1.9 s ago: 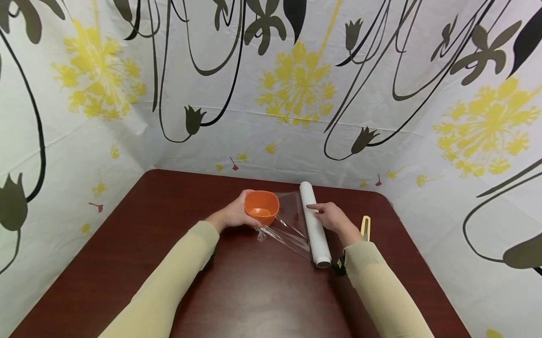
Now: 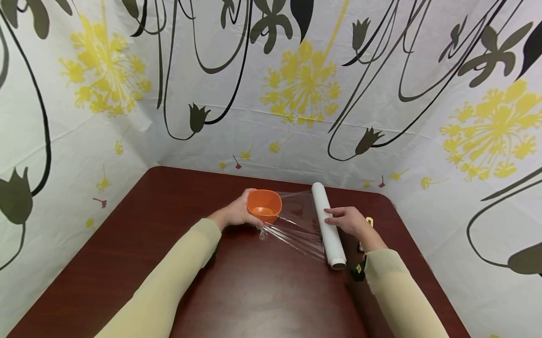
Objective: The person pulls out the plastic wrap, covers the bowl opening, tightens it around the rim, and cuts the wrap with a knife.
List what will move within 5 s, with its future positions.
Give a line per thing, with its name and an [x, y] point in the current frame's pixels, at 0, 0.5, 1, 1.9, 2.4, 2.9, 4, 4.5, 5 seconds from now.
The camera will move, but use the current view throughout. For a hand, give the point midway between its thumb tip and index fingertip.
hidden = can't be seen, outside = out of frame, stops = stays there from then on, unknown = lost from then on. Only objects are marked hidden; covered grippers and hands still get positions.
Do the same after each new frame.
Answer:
yellow utility knife: [368, 224] [368, 224] [368, 224] [368, 224] [365, 236] [368, 227] [369, 199] [364, 197] [363, 198]
right hand: [330, 216] [340, 217] [343, 217] [344, 217] [373, 224] [372, 229] [376, 203] stops

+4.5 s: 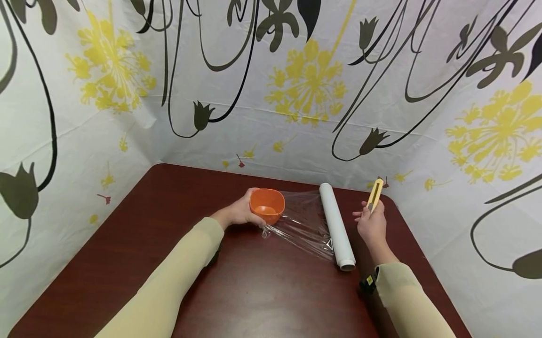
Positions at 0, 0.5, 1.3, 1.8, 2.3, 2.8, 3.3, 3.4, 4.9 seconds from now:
yellow utility knife: [374, 197] [375, 198] [376, 200] [375, 200] [372, 201] [367, 201] [367, 201] [368, 201] [343, 193]
left hand: [268, 206] [268, 206] [268, 206] [268, 206] [268, 205] [266, 205] [265, 178] [268, 175] [317, 190]
right hand: [375, 202] [376, 203] [375, 202] [374, 203] [371, 201] [367, 203] [367, 202] [367, 202] [345, 196]

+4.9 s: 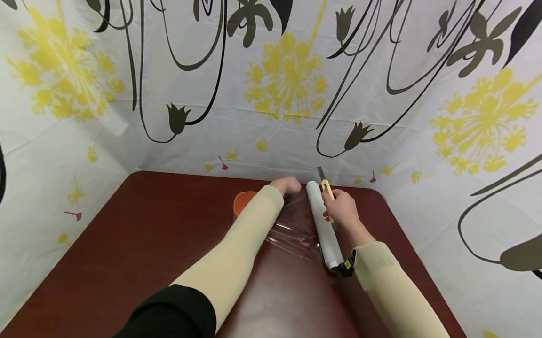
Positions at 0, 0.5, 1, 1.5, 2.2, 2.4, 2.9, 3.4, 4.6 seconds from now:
yellow utility knife: [328, 192] [322, 193] [318, 192] [312, 199] [308, 201] [307, 200] [307, 199] [303, 200] [302, 203]
right hand: [330, 194] [324, 196] [322, 192] [317, 198] [313, 202] [311, 201] [311, 203] [309, 207] [308, 210]

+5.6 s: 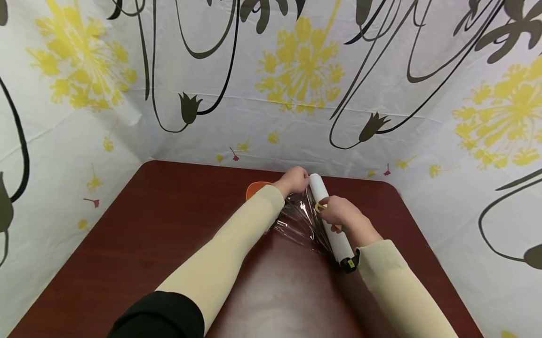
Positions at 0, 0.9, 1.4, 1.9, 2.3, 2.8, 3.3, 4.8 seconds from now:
yellow utility knife: [321, 207] [323, 224] [328, 239] [331, 253] [335, 265] [343, 277] [351, 265] [346, 209]
left hand: [310, 181] [308, 178] [307, 177] [308, 177] [309, 177] [308, 178] [309, 174] [278, 155]
right hand: [325, 209] [330, 227] [337, 241] [341, 261] [346, 276] [352, 285] [359, 271] [350, 211]

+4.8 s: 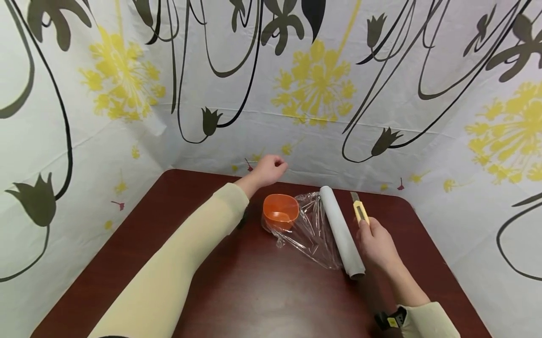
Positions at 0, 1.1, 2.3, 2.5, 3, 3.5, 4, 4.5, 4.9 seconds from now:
yellow utility knife: [362, 215] [379, 217] [387, 241] [396, 241] stops
clear plastic wrap sheet: [309, 230] [309, 230] [309, 230] [309, 230] [309, 228] [307, 229] [302, 235] [298, 233] [291, 222]
left hand: [292, 165] [264, 179] [263, 201] [265, 203] [273, 211] [275, 213] [281, 216] stops
right hand: [363, 222] [386, 216] [389, 222] [364, 212] [326, 220] [317, 220] [311, 226] [307, 227] [307, 219]

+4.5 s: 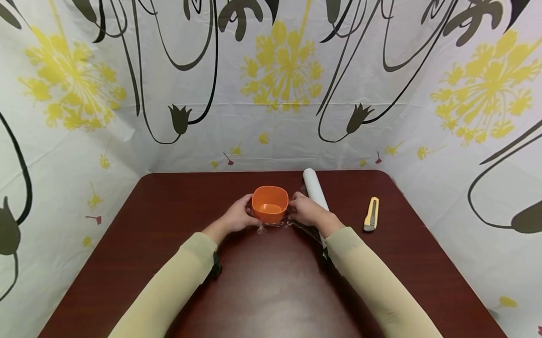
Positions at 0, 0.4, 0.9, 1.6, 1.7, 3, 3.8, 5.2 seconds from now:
clear plastic wrap sheet: [283, 221] [275, 211] [269, 206] stops

